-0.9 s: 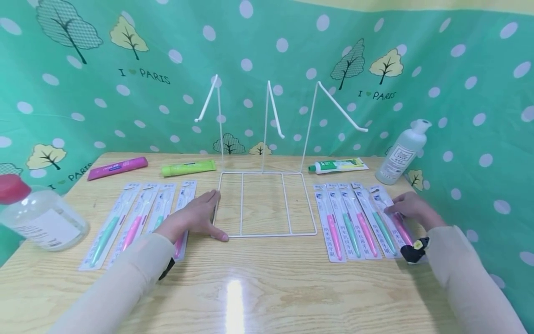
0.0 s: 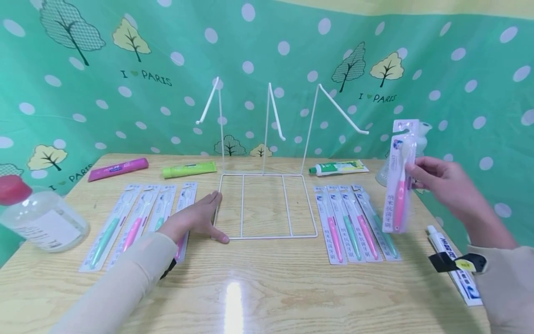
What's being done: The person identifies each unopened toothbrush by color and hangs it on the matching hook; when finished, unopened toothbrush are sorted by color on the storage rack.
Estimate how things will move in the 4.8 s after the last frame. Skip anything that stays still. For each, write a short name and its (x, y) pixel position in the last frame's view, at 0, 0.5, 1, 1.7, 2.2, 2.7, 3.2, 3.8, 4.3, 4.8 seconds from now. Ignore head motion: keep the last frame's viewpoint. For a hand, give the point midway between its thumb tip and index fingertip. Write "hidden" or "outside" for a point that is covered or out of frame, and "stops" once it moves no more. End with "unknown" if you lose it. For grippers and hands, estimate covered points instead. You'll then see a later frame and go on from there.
packaged pink toothbrush: (400, 176) (382, 171) (353, 175) (325, 150) (314, 135) (311, 128) (311, 123) stops
right hand: (406, 168) (390, 168) (361, 169) (332, 137) (321, 122) (316, 117) (320, 115) (351, 133) (376, 174) (375, 213)

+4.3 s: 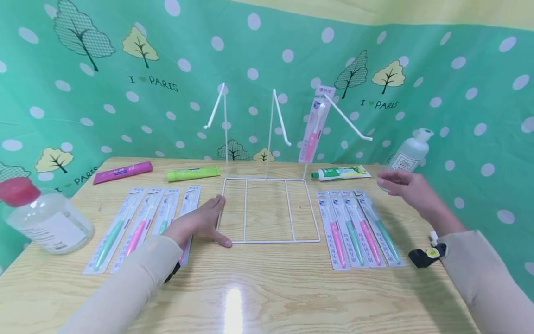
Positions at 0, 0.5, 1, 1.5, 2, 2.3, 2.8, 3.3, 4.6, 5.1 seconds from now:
packaged green toothbrush: (380, 228) (380, 228) (380, 229) (382, 228) (385, 222) (376, 211) (335, 198) (312, 184) (277, 151) (273, 141)
right hand: (378, 178) (377, 217) (375, 224) (377, 220) (383, 211) (376, 202) (341, 201) (318, 192) (278, 150) (273, 138)

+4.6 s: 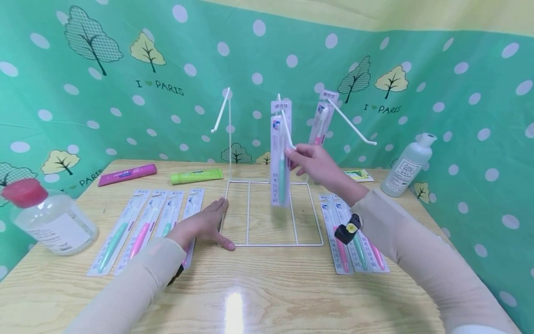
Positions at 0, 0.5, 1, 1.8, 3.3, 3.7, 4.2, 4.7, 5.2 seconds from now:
packaged green toothbrush: (281, 154) (277, 144) (277, 138) (274, 130) stops
packaged pink toothbrush: (374, 248) (374, 248) (374, 248) (374, 248) (374, 248) (374, 233) (375, 233) (374, 233) (386, 221)
right hand: (282, 153) (277, 141) (277, 135) (292, 140) (367, 221) (364, 225) (364, 224) (367, 221) (385, 209)

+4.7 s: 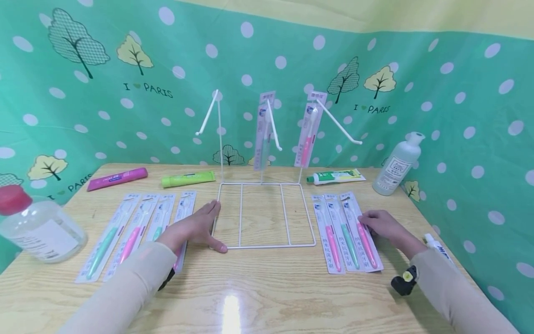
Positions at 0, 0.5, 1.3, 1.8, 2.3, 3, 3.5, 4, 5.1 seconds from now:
packaged pink toothbrush: (361, 232) (371, 220) (360, 189) (332, 184) (316, 161) (305, 142) (305, 138) (308, 131) (308, 131)
right hand: (359, 220) (375, 208) (371, 194) (348, 185) (329, 159) (314, 139) (313, 136) (328, 151) (338, 221)

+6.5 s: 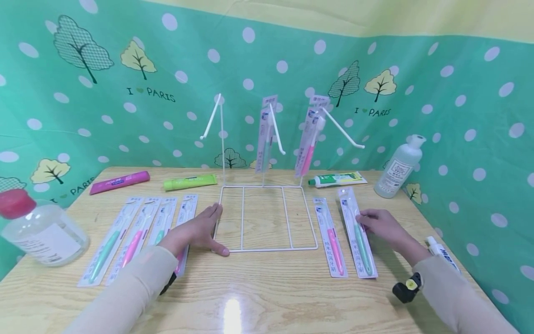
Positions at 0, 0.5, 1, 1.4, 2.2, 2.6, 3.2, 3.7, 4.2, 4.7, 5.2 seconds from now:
packaged green toothbrush: (357, 233) (347, 211) (321, 195) (303, 190) (278, 179) (271, 158) (269, 146) (269, 143) (267, 138) stops
right hand: (357, 216) (349, 200) (326, 190) (309, 190) (282, 175) (272, 153) (270, 142) (270, 141) (278, 149) (302, 171) (330, 206)

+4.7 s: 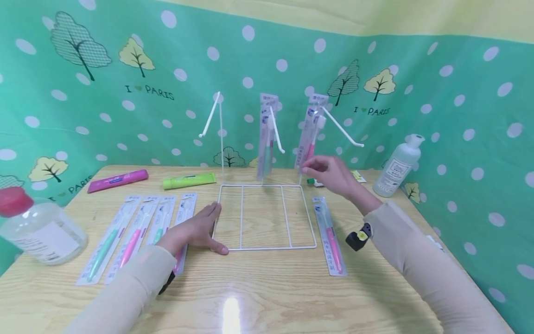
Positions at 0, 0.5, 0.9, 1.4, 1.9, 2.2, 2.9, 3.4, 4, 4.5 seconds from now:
packaged pink toothbrush: (330, 236) (330, 236) (332, 235) (334, 236) (339, 236) (344, 235) (360, 220) (375, 194) (366, 182) (340, 176)
right hand: (301, 170) (329, 205) (329, 223) (329, 226) (331, 227) (337, 224) (361, 211) (375, 195) (360, 188) (341, 175)

